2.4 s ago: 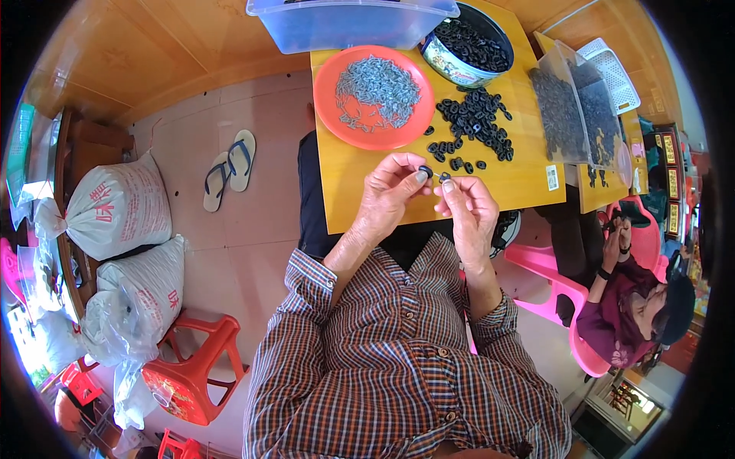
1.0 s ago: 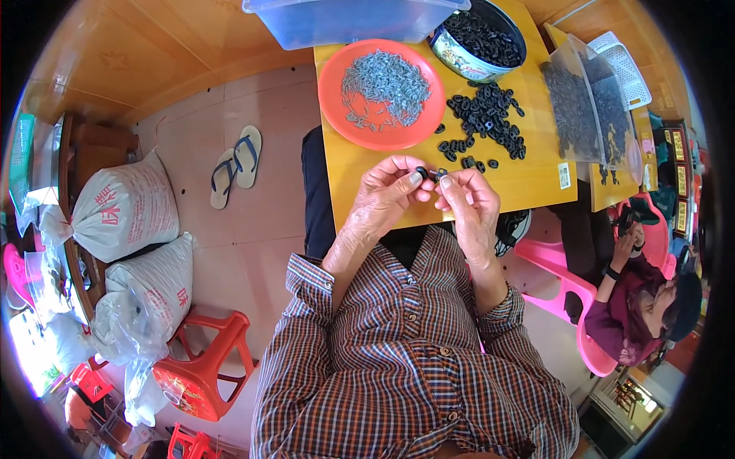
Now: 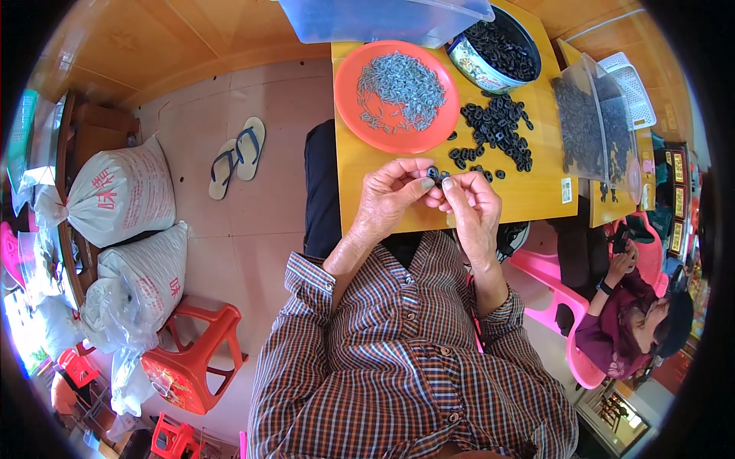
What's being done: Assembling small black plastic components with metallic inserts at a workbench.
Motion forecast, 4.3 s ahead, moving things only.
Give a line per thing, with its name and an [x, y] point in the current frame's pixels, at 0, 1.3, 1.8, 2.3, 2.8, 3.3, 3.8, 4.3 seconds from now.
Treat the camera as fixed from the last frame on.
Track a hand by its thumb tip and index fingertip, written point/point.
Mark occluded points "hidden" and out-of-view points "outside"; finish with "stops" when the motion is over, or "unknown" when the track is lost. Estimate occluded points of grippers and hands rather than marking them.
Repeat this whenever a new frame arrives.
right hand: [450, 183]/[446, 185] [448, 186]/[446, 187] [446, 185]/[446, 184] [451, 184]/[447, 177] stops

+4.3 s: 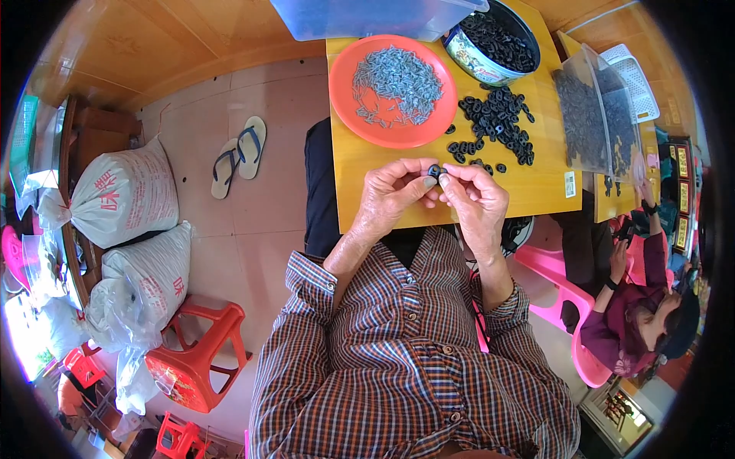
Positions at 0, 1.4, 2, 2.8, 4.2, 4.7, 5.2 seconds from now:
black oval plastic shell: [434, 172] [438, 181] [437, 174] [446, 195] [434, 192] stops
small black plastic insert: hidden hidden hidden [504, 168] hidden [473, 167] [442, 188]
left hand: [429, 181]/[435, 163] [434, 190]/[441, 176] [430, 184]/[439, 169] [436, 199]/[443, 184] [412, 168]/[413, 156] [416, 173]/[418, 162] [430, 188]/[439, 177]
right hand: [447, 180]/[447, 166] [445, 184]/[447, 185] [449, 178]/[446, 179] [453, 197]/[451, 202] [486, 173]/[488, 166] [478, 170]/[479, 166] [449, 188]/[446, 182]

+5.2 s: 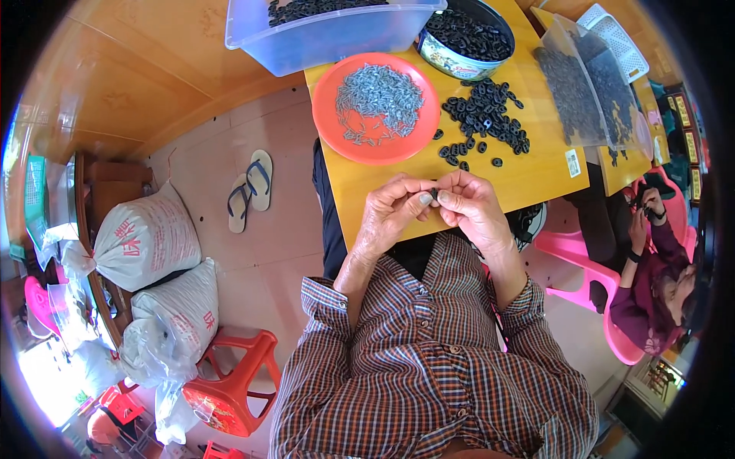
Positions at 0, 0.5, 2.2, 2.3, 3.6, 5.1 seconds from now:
small black plastic insert: [435, 195] [427, 193] [452, 171] [453, 171] [456, 178] [445, 189]
small metal spring: hidden hidden hidden hidden [428, 182] [439, 195]
left hand: [426, 197]/[433, 184] [421, 195]/[421, 193] [408, 171]/[394, 141] [408, 170]/[393, 140] [419, 184]/[418, 171] [427, 194]/[427, 179]
right hand: [444, 193]/[441, 188] [435, 194]/[432, 194] [456, 177]/[454, 182] [457, 176]/[455, 181] [461, 180]/[456, 183] [450, 195]/[450, 198]

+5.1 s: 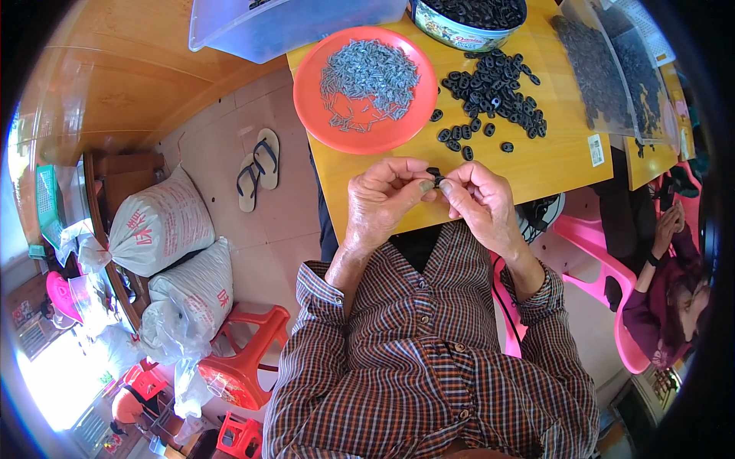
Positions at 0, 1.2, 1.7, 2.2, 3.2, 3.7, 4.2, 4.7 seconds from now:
small black plastic insert: [440, 181] [485, 149] [483, 149] [477, 155] [467, 163] stops
small metal spring: [435, 185] hidden hidden hidden [458, 161] stops
left hand: [423, 184]/[422, 167] [446, 157]/[448, 149] [450, 148]/[451, 139] [444, 163]/[449, 143] [430, 152]/[441, 144] [437, 157]/[442, 148] [439, 162]/[440, 151] [440, 163]/[444, 143]
right hand: [448, 186]/[448, 189] [491, 152]/[489, 160] [489, 154]/[487, 159] [483, 159]/[481, 166] [476, 167]/[472, 172] stops

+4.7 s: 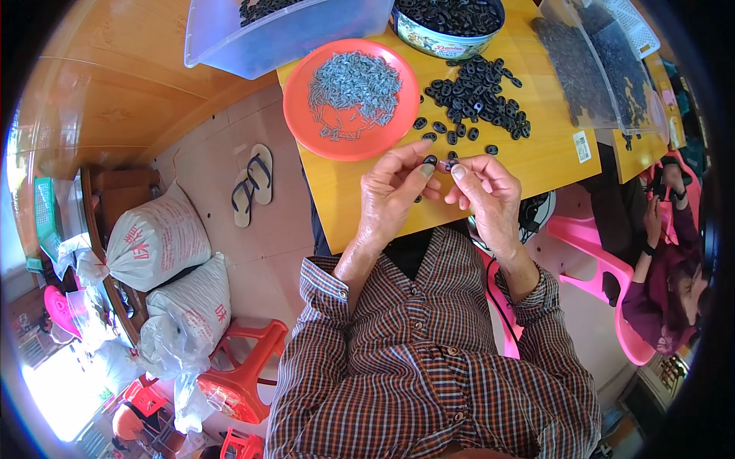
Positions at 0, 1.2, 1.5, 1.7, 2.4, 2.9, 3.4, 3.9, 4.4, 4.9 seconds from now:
black oval plastic shell: [430, 162] [432, 165] [433, 165] [435, 168] [435, 170] [434, 172] [433, 174] [436, 175] [434, 175] [437, 183]
right hand: [460, 170]/[454, 171] [453, 172]/[451, 176] [452, 174]/[451, 176] [450, 175]/[451, 178] [450, 176]/[449, 180] [450, 177]/[450, 182] [448, 181]/[449, 186] [447, 179]/[446, 181] [446, 178]/[449, 183] [447, 184]/[449, 189]

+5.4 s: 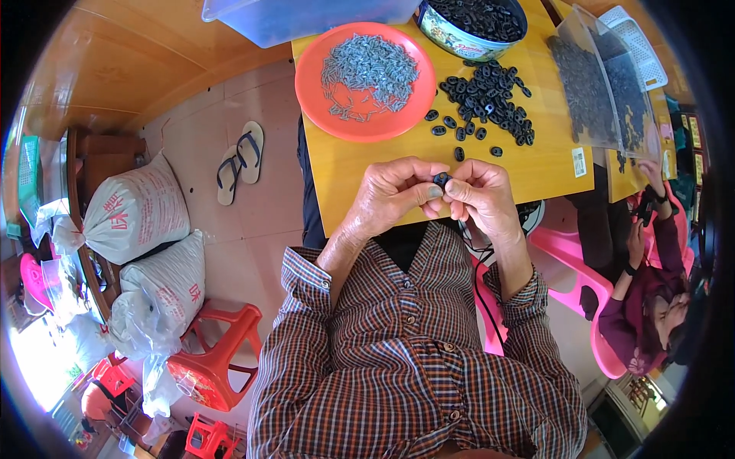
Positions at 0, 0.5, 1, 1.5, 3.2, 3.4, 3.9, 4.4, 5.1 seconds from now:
black oval plastic shell: [441, 180] [441, 183] [436, 172] [430, 174] [426, 185] [424, 188] [420, 183] [418, 179] [413, 174]
left hand: [435, 189]/[443, 172] [434, 190]/[444, 174] [433, 185]/[437, 162] [425, 187]/[429, 163] [419, 194]/[429, 171] [419, 196]/[429, 176] [415, 194]/[424, 173] [412, 191]/[418, 170] [406, 182]/[406, 164]
right hand: [450, 183]/[452, 187] [446, 187]/[450, 190] [452, 178]/[452, 182] [443, 177]/[445, 183] [439, 184]/[440, 192] [436, 187]/[439, 194] [432, 182]/[435, 188] [470, 173]/[460, 171] [668, 283]/[666, 274]

